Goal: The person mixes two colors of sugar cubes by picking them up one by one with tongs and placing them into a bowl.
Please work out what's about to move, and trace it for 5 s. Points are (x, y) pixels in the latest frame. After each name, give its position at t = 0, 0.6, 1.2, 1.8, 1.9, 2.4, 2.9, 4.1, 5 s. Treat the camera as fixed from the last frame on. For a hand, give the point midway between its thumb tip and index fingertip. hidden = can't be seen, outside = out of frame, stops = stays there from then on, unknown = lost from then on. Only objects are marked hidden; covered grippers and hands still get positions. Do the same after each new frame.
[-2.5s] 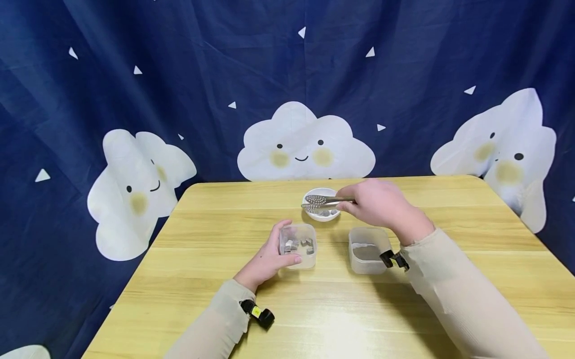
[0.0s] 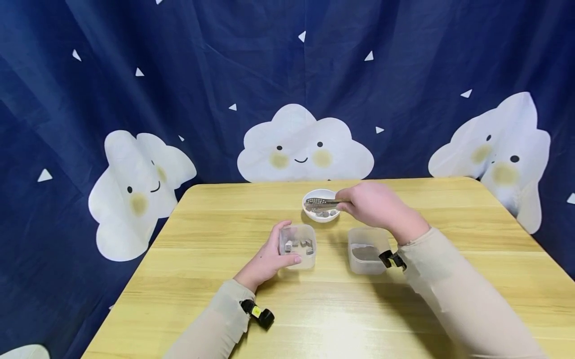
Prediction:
metal tongs: (328, 202) (343, 199) (334, 201) (317, 225) (315, 229) (307, 237) (307, 236) (307, 236) (342, 201)
gray sugar cube: hidden (289, 244) (289, 244) (289, 244) hidden hidden hidden (293, 241) (326, 204)
right hand: (342, 210) (354, 206) (346, 210) (325, 230) (323, 235) (315, 243) (314, 243) (315, 243) (353, 206)

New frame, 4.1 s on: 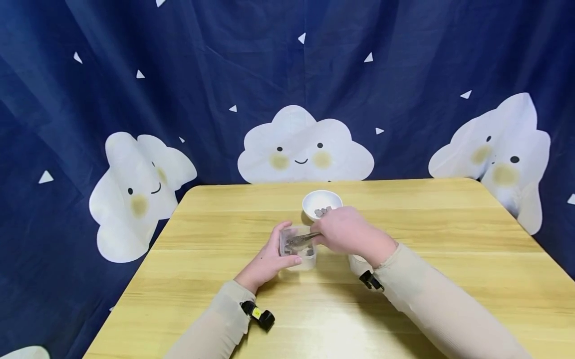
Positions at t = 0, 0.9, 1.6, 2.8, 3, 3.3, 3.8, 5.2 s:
metal tongs: (307, 237) (342, 202) (343, 203) (308, 239) (305, 238) (304, 239) (305, 241) (334, 206)
gray sugar cube: (293, 242) (326, 205) hidden hidden hidden hidden hidden hidden
gray sugar cube: hidden (288, 252) (288, 252) (288, 252) (288, 251) (289, 250) (289, 247) (317, 208)
right hand: (315, 244) (353, 207) (353, 209) (315, 246) (311, 243) (311, 242) (313, 249) (346, 213)

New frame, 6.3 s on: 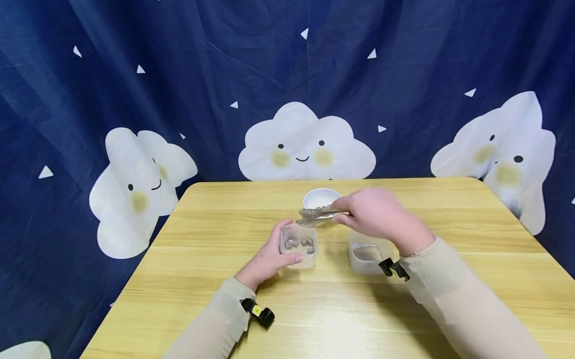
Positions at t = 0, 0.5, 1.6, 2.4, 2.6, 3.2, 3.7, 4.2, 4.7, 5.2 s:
metal tongs: (323, 213) (308, 235) (304, 239) (317, 219) (330, 206) (336, 202) (321, 220) (307, 235) (309, 233) (325, 206)
gray sugar cube: (288, 246) hidden (291, 244) (298, 220) (311, 208) hidden hidden hidden hidden hidden
gray sugar cube: hidden hidden hidden (297, 246) (297, 246) (297, 246) (297, 246) (297, 241) (297, 237) (308, 207)
right hand: (331, 219) (318, 240) (312, 242) (327, 222) (341, 211) (346, 209) (330, 226) (315, 241) (316, 239) (339, 214)

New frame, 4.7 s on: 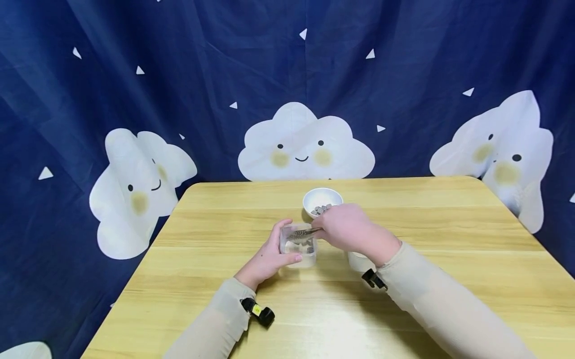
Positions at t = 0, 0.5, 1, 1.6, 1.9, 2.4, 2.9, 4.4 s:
metal tongs: (308, 232) (325, 205) (344, 197) (331, 203) (321, 223) (308, 234) (304, 235) (302, 232)
gray sugar cube: (296, 236) (308, 206) hidden hidden hidden hidden hidden hidden
right hand: (315, 239) (338, 213) (356, 204) (341, 208) (331, 224) (317, 233) stops

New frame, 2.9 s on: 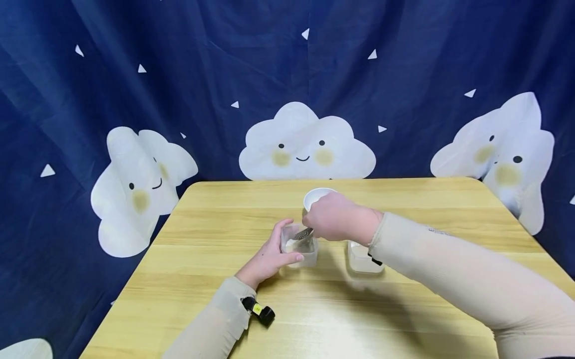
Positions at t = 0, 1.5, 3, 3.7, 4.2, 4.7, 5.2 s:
metal tongs: (305, 234) (303, 231) (308, 238) (340, 195) (342, 196) (338, 195) (320, 219)
gray sugar cube: hidden hidden (298, 243) (327, 198) hidden hidden hidden
right hand: (315, 234) (314, 232) (320, 236) (354, 196) (356, 198) (353, 200) (330, 223)

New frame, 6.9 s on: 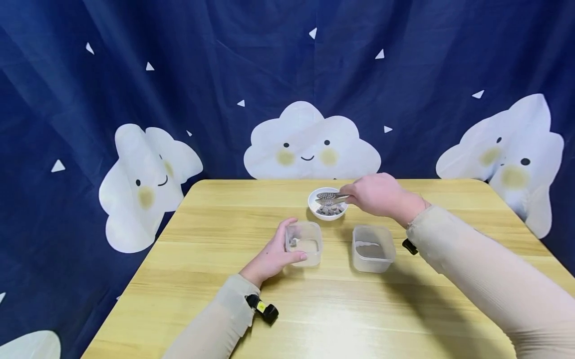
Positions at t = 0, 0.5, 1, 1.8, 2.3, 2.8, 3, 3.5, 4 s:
metal tongs: (336, 197) (339, 200) (333, 207) (308, 236) (307, 235) (320, 216) (334, 201) (340, 198) (368, 191)
gray sugar cube: (294, 242) (294, 242) (294, 242) (294, 242) (295, 241) (303, 220) (316, 204) hidden hidden
right hand: (345, 200) (352, 205) (339, 209) (319, 241) (319, 238) (335, 222) (348, 207) (350, 204) (375, 195)

